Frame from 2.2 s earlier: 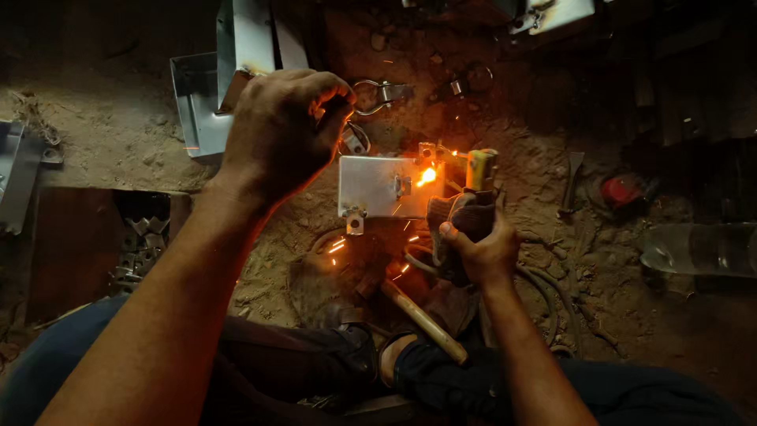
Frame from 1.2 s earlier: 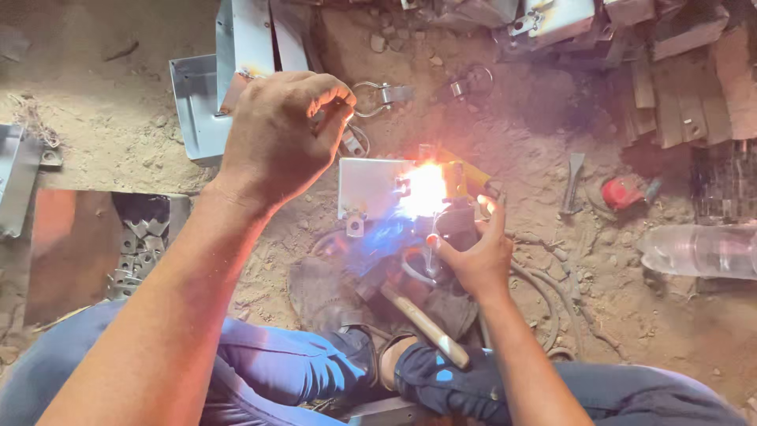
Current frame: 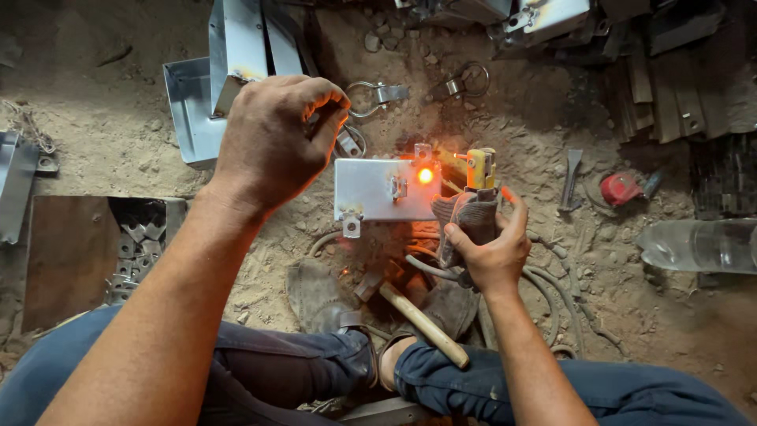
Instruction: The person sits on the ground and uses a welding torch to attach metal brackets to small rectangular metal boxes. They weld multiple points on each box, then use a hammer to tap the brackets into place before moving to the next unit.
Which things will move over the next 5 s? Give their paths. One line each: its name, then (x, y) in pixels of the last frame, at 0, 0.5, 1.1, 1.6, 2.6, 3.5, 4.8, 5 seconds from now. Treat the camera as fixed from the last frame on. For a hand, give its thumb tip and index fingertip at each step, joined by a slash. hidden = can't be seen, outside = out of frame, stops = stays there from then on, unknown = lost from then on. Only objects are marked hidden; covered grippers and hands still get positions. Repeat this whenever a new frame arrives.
yellow welding torch with cloth-wrapped handle: (473, 208) (473, 209) (472, 211) (476, 213) (560, 237) hidden (600, 279) (674, 292)
left hand: (344, 112)/(338, 109) (345, 112)/(340, 108) (345, 114)/(341, 110) (349, 113)/(345, 114) (362, 126)/(361, 117) (353, 180)/(353, 163) (413, 204)/(407, 190) (399, 191)/(401, 177)
right hand: (449, 226)/(506, 188) (449, 226)/(504, 189) (446, 227)/(501, 190) (449, 228)/(509, 193) (547, 235)/(575, 222) outside (604, 289)/(631, 277) (613, 296)/(640, 284)

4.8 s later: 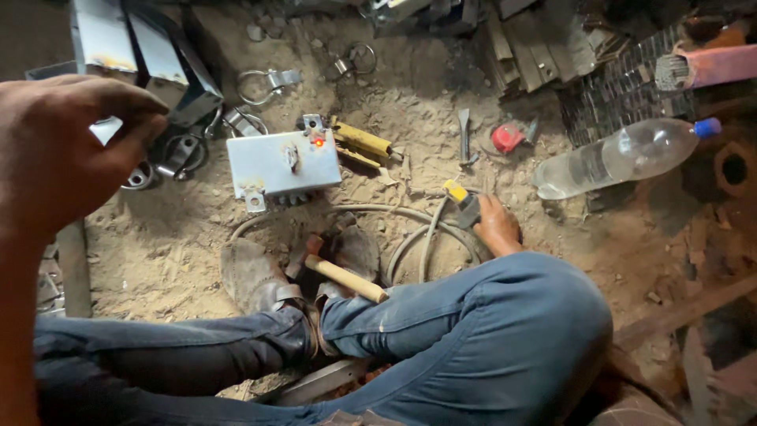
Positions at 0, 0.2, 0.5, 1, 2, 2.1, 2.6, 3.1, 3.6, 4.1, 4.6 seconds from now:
yellow welding torch with cloth-wrapped handle: (465, 206) (518, 199) (703, 200) (585, 201) (430, 202) (431, 200) (424, 212) stops
left hand: (161, 119)/(157, 111) (152, 114)/(156, 104) (154, 113)/(161, 106) (150, 117)/(151, 109) (166, 146)/(164, 134) (166, 148)/(163, 135) (179, 148)/(180, 136) (169, 161)/(167, 155) (173, 161)/(171, 150) (174, 168)/(173, 156) (174, 171)/(173, 160)
right hand: (473, 215)/(493, 200) (481, 218)/(501, 204) (594, 247)/(618, 227) (573, 252)/(594, 233) (419, 223)/(443, 195) (416, 221)/(444, 195) (529, 140)/(528, 104) (325, 279)/(322, 237) (310, 280)/(294, 242) (310, 284)/(298, 244) (315, 300)/(299, 242)

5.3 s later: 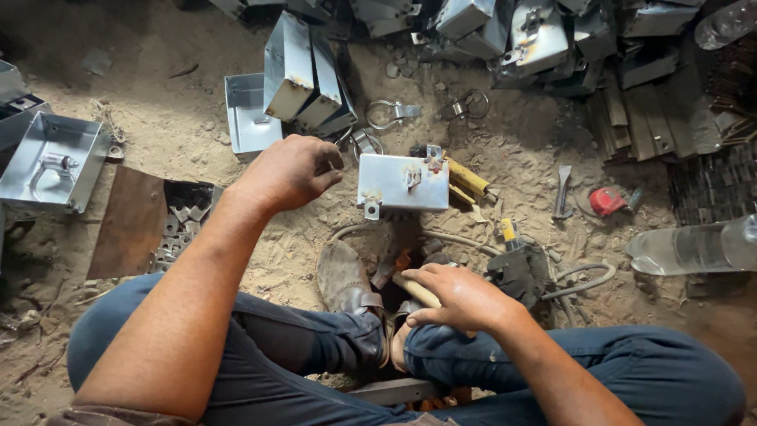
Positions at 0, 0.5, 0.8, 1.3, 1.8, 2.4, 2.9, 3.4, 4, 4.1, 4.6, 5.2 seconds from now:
metal box with welded brackets: (403, 182) (403, 182) (403, 182) (403, 182) (403, 182) (403, 182) (403, 182) (402, 182) (426, 179) (441, 178) (350, 155) outside
left hand: (339, 178)/(337, 170) (338, 183)/(337, 171) (339, 196)/(338, 181) (338, 199)/(344, 175) (332, 188)/(336, 174) (332, 151)/(360, 172) (334, 149)/(363, 172) (341, 156)/(366, 173) (413, 164)/(420, 158) (436, 163)/(442, 154) (335, 135)/(342, 109) outside
right hand: (413, 324)/(405, 273) (413, 322)/(405, 275) (414, 327)/(406, 278) (417, 325)/(410, 274) (414, 330)/(407, 277) (418, 327)/(409, 276) (414, 329)/(405, 278) (413, 333)/(404, 280) (412, 337)/(401, 282) (411, 340)/(401, 286) (417, 352)/(400, 297) (422, 328)/(407, 277)

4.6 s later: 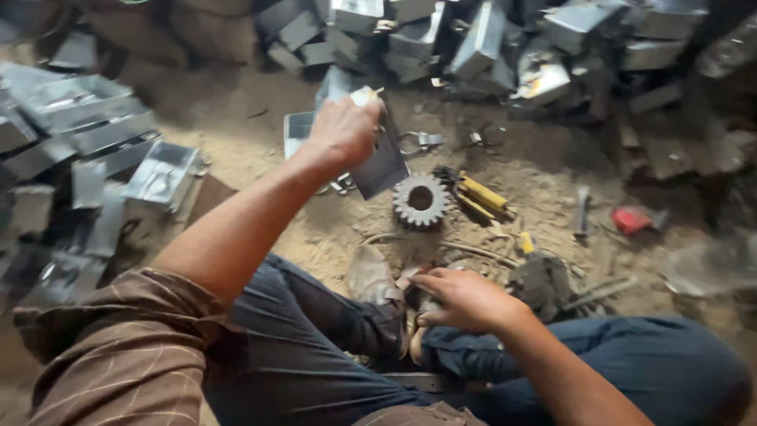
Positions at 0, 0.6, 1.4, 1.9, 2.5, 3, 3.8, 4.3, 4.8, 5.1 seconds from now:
metal box with welded brackets: (376, 154) (93, 221) (68, 327) (104, 261) stops
open rectangular metal box: (335, 85) (335, 85) (335, 85) (335, 85) (335, 85) (323, 109) (350, 113) (414, 204) (405, 204) (405, 204)
left hand: (366, 139)/(372, 120) (86, 176)/(93, 166) (42, 311)/(35, 307) (31, 228)/(18, 220) (326, 141)/(319, 122) (332, 143)/(313, 114) (373, 148)/(376, 144) (420, 250)/(421, 247) (375, 225)/(379, 214) (363, 242)/(368, 229)
right hand: (424, 326)/(412, 278) (431, 314)/(421, 272) (445, 300)/(436, 262) (433, 309)/(428, 269) (419, 319)/(414, 274) (416, 307)/(410, 265) (403, 313)/(405, 278) (412, 320)/(414, 285) (411, 318)/(411, 284) (408, 313)/(412, 272)

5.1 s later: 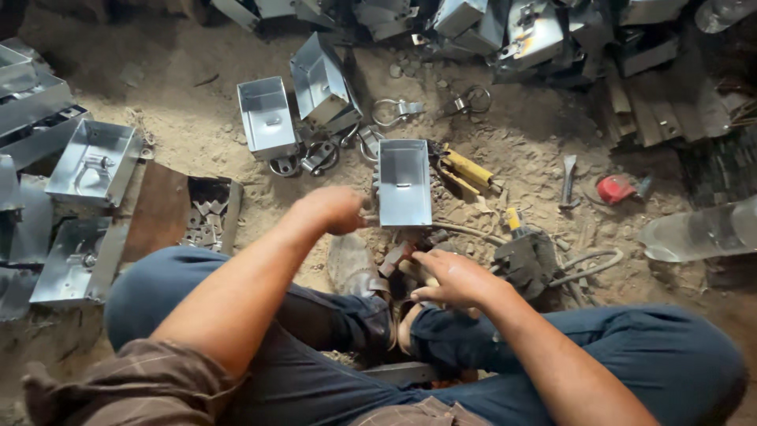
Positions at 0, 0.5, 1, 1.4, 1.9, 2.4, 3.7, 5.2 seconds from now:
metal ring with bracket: (319, 156) (319, 156) (319, 156) (319, 156) (319, 156) (321, 153) (399, 199) (392, 167)
left hand: (363, 226)/(366, 211) (362, 242)/(367, 218) (363, 238)/(364, 217) (320, 176)/(322, 168) (314, 164)/(313, 159) (317, 159)/(315, 147) (398, 184)/(406, 173) (381, 128)/(390, 151)
right hand: (415, 298)/(415, 253) (408, 279)/(423, 229) (412, 286)/(416, 249) (413, 286)/(413, 250) (412, 284)/(406, 247) (413, 282)/(405, 245) (424, 226)/(416, 208) (444, 208)/(428, 190)

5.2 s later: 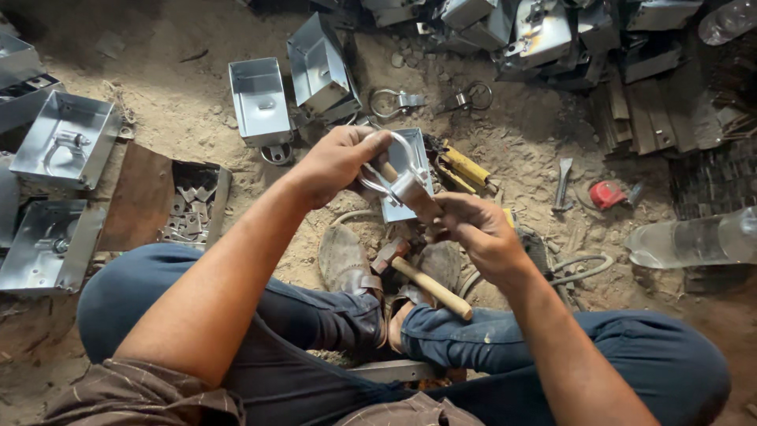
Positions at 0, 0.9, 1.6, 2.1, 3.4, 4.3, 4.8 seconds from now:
open rectangular metal box: (408, 172) (410, 181) (422, 195) stops
metal ring with bracket: (395, 172) (366, 142) (394, 161) (398, 162) (403, 172) (400, 169) (400, 163)
hammer with wooden handle: (423, 282) (423, 282) (414, 279) (503, 263) (471, 184) (497, 236) (472, 217)
left hand: (387, 131)/(395, 155) (357, 115)/(358, 134) (386, 135)/(390, 145) (390, 137)/(389, 139) (394, 152)/(393, 153) (398, 143)/(392, 146) (398, 140)/(394, 142)
right hand: (449, 217)/(432, 197) (441, 198)/(448, 190) (429, 287)/(431, 282) (507, 294)/(505, 296) (452, 219)/(451, 245) (499, 229)/(479, 253) (473, 217)/(462, 242)

